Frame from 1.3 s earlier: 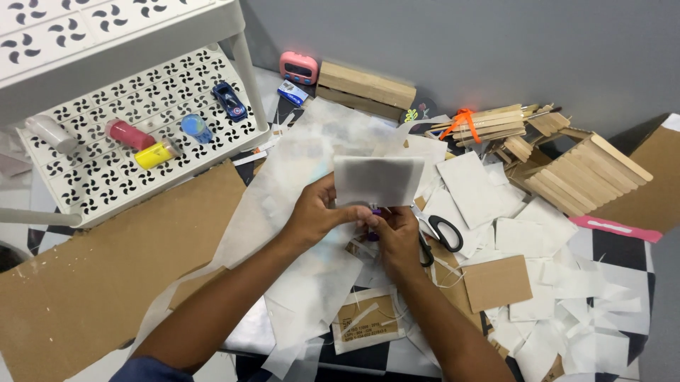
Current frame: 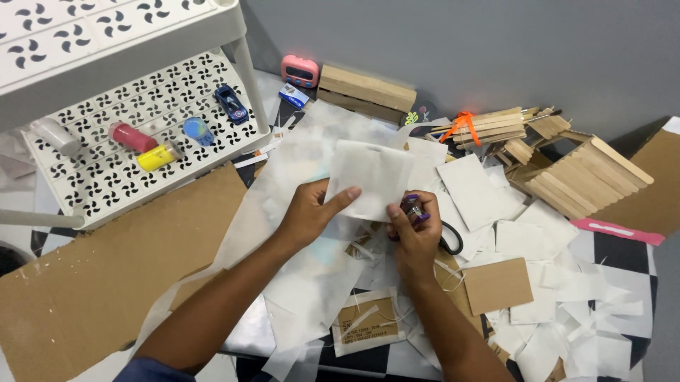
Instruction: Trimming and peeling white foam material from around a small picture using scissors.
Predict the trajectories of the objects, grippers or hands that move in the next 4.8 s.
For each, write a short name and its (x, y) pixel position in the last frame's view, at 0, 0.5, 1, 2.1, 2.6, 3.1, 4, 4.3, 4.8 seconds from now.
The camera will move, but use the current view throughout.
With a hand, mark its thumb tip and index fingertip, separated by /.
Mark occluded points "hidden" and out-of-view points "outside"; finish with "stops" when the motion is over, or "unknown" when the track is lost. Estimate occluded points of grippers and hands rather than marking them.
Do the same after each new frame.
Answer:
small blue picture card wrapped in white foam: (370, 181) (375, 184) (381, 179) (361, 188) (359, 188) (355, 182) (354, 190) (366, 200) (372, 210)
small purple stapler: (413, 210) (420, 211) (421, 210) (404, 218) (403, 216) (418, 215) (392, 253) (430, 219) (433, 216)
left hand: (358, 188)/(356, 203) (372, 209)/(361, 213) (365, 205)/(361, 194) (347, 177)/(340, 169) (351, 192)/(332, 162) (354, 188)/(341, 174) (339, 183)/(341, 156) (351, 195)/(358, 171) (349, 189)/(363, 189)
right hand: (392, 205)/(406, 200) (399, 200)/(410, 198) (401, 201)/(410, 200) (379, 211)/(392, 205) (378, 210)/(391, 204) (393, 203)/(397, 204) (361, 236)/(372, 225) (406, 202)/(410, 194) (406, 201)/(412, 199)

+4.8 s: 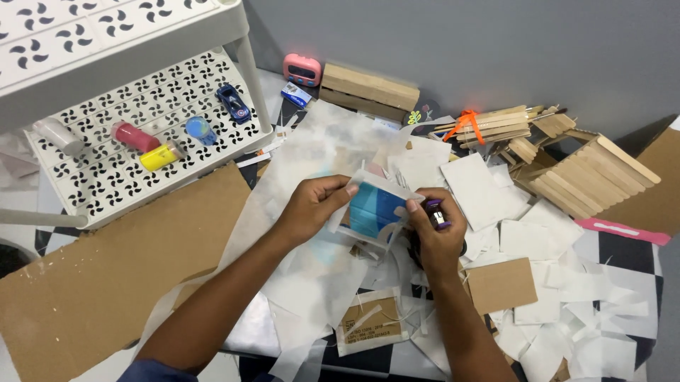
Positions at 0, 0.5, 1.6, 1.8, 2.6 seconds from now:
small blue picture card wrapped in white foam: (375, 209) (373, 220) (365, 210) (362, 207) (367, 186)
small purple stapler: (437, 215) (407, 213) (384, 193) (376, 196) (362, 212)
left hand: (352, 187)/(366, 188) (362, 202)/(378, 204) (352, 195)/(356, 195) (348, 190)/(353, 190) (337, 174)/(348, 166)
right hand: (409, 200)/(416, 198) (371, 202)/(377, 184) (360, 190)/(367, 184) (357, 186)/(360, 181) (358, 179)/(349, 176)

